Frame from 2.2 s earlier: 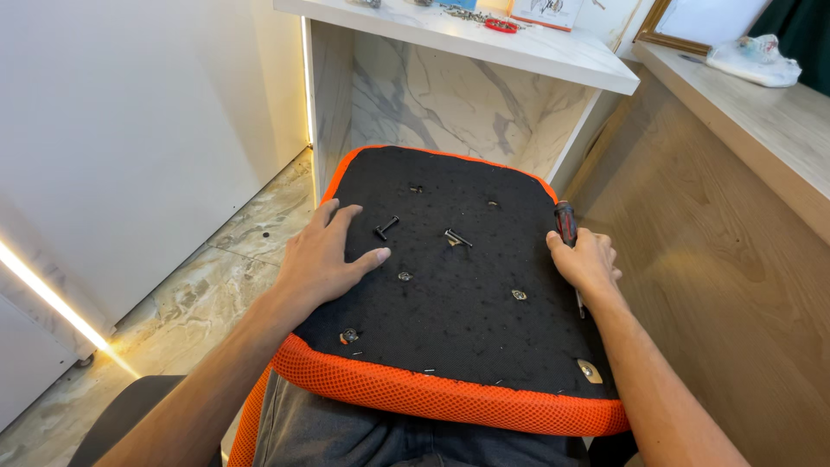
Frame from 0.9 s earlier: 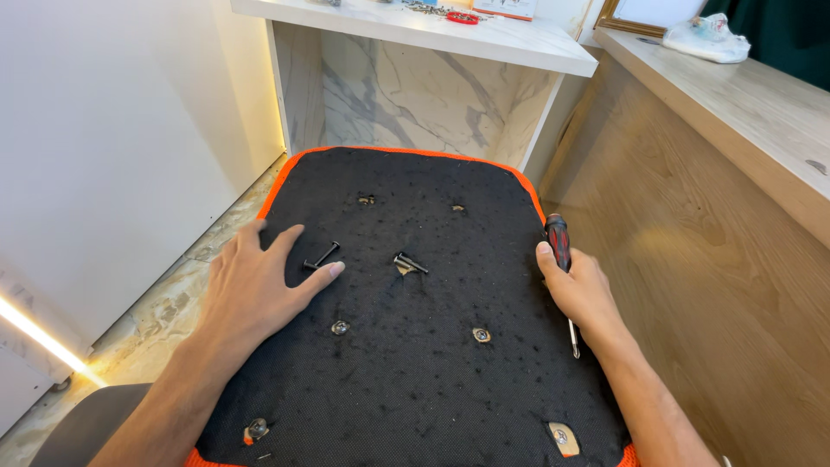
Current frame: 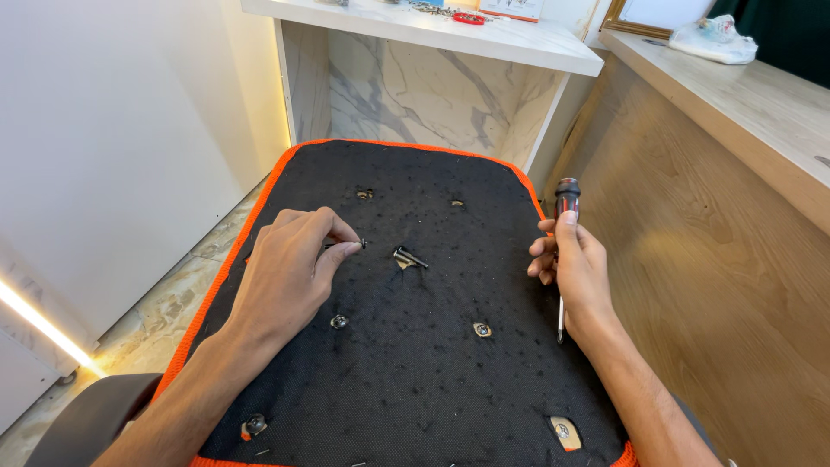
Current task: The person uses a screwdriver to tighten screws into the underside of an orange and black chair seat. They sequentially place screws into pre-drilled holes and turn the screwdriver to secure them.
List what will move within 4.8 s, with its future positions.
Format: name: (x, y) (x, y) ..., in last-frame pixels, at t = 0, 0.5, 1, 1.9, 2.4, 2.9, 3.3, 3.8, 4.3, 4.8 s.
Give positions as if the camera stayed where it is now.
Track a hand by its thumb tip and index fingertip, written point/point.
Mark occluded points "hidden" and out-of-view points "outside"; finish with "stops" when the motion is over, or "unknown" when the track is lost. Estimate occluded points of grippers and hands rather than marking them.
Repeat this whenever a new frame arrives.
red and black screwdriver: (565, 240) (608, 256) (610, 273) (617, 275) (617, 254) (670, 224) (660, 226) (642, 226) (610, 208) (598, 205)
black screw: (359, 244) (551, 250) (557, 256) (560, 258) (557, 266) (553, 269) (550, 269) (549, 269) (547, 272) (549, 281)
left hand: (354, 247)/(347, 242) (546, 253)/(559, 247) (565, 262)/(556, 254) (565, 271)/(564, 248) (560, 274)/(567, 258) (557, 280)/(560, 262) (557, 280)/(557, 260) (556, 281)/(557, 264) (556, 284)/(551, 268) (555, 288)/(549, 273)
right hand: (570, 212)/(541, 229) (646, 239)/(608, 239) (645, 262)/(614, 256) (649, 262)/(626, 259) (640, 243)/(620, 233) (671, 214)/(714, 197) (639, 217)/(711, 201) (604, 219)/(696, 194) (586, 212)/(652, 145) (583, 217)/(629, 145)

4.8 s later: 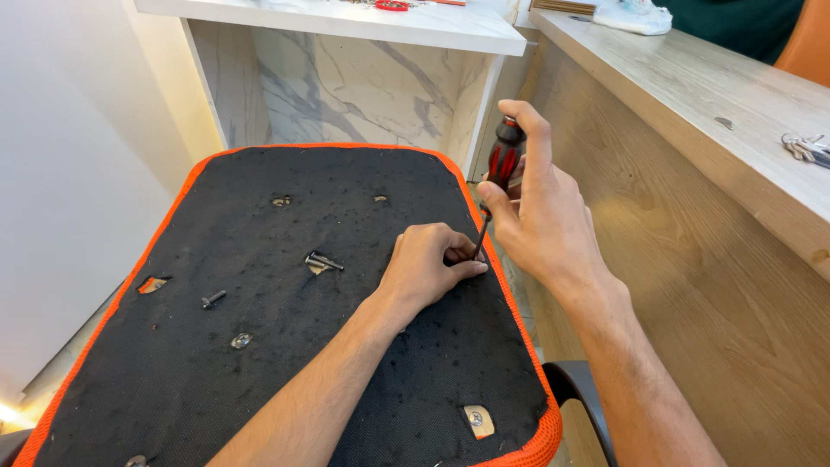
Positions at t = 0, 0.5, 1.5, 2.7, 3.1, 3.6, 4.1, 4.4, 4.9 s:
red and black screwdriver: (498, 179) (488, 179) (500, 178) (516, 169) (498, 173) (492, 172) (495, 172) (478, 171) (489, 168)
left hand: (481, 266)/(476, 252) (481, 268)/(474, 257) (475, 274)/(464, 263) (471, 267)/(468, 254) (467, 268)/(463, 259) (470, 274)/(465, 252) (468, 277)/(466, 252) stops
right hand: (488, 193)/(516, 115) (464, 188)/(489, 105) (520, 180)/(476, 175) (530, 173)/(494, 164) (511, 177)/(475, 174) (499, 180)/(474, 178) (482, 184)/(469, 176) (479, 188)/(460, 186) (495, 181)/(467, 185)

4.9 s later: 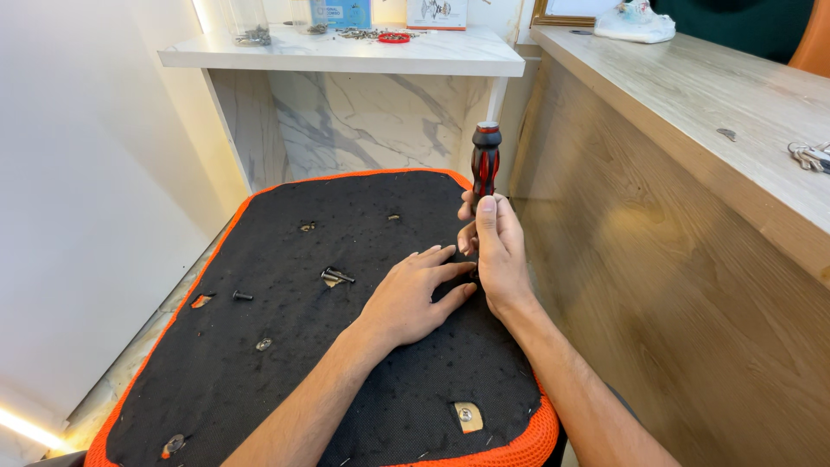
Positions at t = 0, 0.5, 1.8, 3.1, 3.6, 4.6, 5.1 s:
red and black screwdriver: (482, 185) (485, 186) (494, 187) (503, 186) (491, 185) stops
right hand: (488, 198)/(464, 202) (486, 199)/(470, 200) (513, 194)/(471, 187) (520, 194)/(477, 187) (499, 193)/(469, 194) (487, 198)/(477, 194) (490, 196)/(481, 197)

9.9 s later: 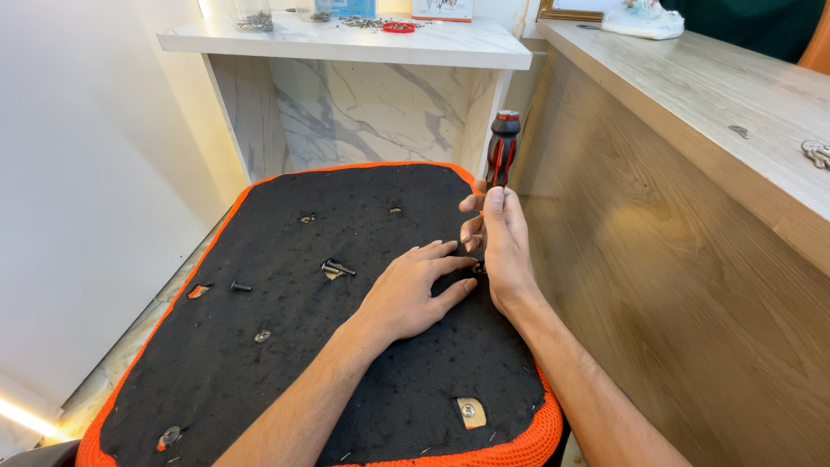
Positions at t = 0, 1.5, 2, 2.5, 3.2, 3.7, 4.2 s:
red and black screwdriver: (498, 175) (481, 182) (480, 181) (495, 177) (493, 177) (505, 184) (505, 179)
left hand: (469, 287)/(469, 264) (468, 287)/(468, 264) (467, 287)/(467, 264) (467, 287)/(469, 263) (466, 286)/(461, 250) (467, 282)/(440, 243) (468, 281)/(442, 244)

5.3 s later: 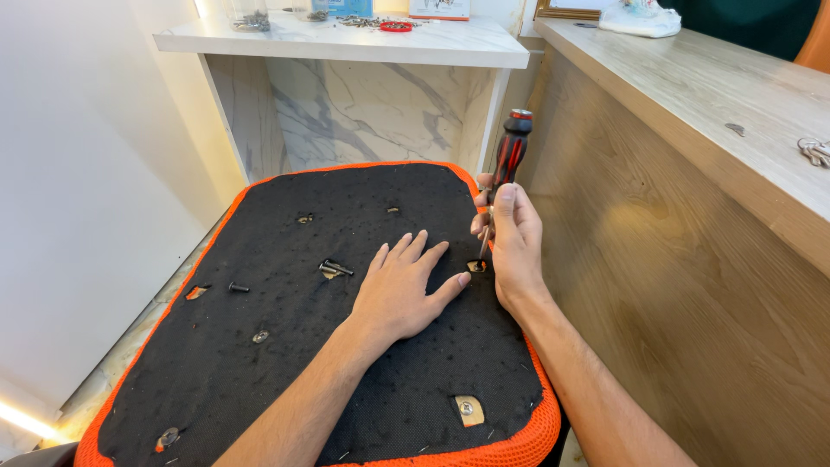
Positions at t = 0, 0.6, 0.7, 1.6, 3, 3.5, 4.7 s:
red and black screwdriver: (503, 175) (505, 178) (508, 176) (507, 178) (493, 176) (511, 175) (486, 177)

